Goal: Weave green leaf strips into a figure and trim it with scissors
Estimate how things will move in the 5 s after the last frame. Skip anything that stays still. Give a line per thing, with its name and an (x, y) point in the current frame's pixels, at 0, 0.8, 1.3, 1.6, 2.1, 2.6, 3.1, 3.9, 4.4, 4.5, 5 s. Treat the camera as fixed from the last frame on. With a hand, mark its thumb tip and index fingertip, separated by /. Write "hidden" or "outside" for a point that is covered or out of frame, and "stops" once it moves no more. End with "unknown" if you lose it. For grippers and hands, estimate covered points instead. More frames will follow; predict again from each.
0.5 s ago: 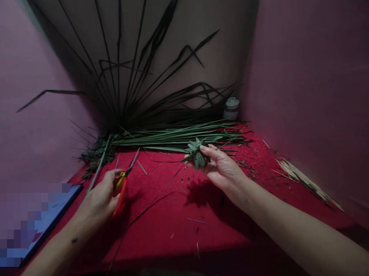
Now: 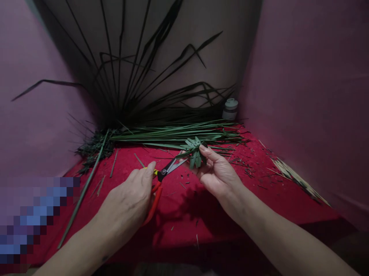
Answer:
scissors with red and yellow handles: (160, 176) (162, 178) (163, 183) (152, 178) (161, 152) (169, 158) (164, 164) (166, 167) (167, 170) stops
woven green leaf figure: (194, 152) (190, 157) (188, 158) (188, 153) (187, 144) (193, 146) (191, 143) (189, 144) (188, 146) stops
left hand: (143, 187)/(152, 165) (149, 190)/(156, 170) (153, 199)/(158, 192) (144, 191)/(147, 187) (154, 168)/(155, 158) (161, 172)/(162, 161) (158, 174)/(160, 161) (162, 174)/(162, 162) (161, 177)/(162, 163) (161, 177)/(162, 163) (159, 179)/(162, 173)
right hand: (199, 149)/(205, 145) (194, 152)/(200, 150) (190, 154)/(195, 151) (191, 150)/(193, 147) (192, 141)/(190, 139) (195, 145)/(198, 141) (195, 139)/(201, 138) (193, 141)/(198, 140) (192, 143)/(195, 141) stops

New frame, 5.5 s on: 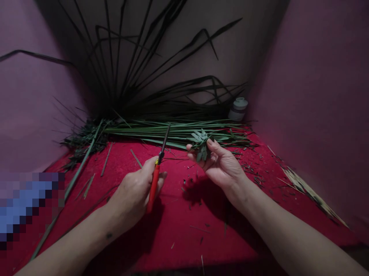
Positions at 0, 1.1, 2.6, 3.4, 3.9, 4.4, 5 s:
scissors with red and yellow handles: (157, 164) (132, 152) (158, 161) (160, 166) (162, 167) (162, 170) (163, 171)
woven green leaf figure: (201, 144) (177, 177) (197, 150) (196, 152) (195, 152) (194, 153) (194, 155)
left hand: (161, 175)/(163, 163) (158, 155)/(150, 138) (157, 170)/(160, 145) (151, 174)/(159, 154) (152, 176)/(161, 157) (155, 181)/(165, 161) (156, 180)/(165, 163)
right hand: (205, 141)/(210, 140) (183, 181)/(179, 164) (198, 147)/(200, 150) (197, 148)/(200, 155) (197, 149)/(200, 154) (195, 151)/(195, 153) (195, 152)/(196, 155)

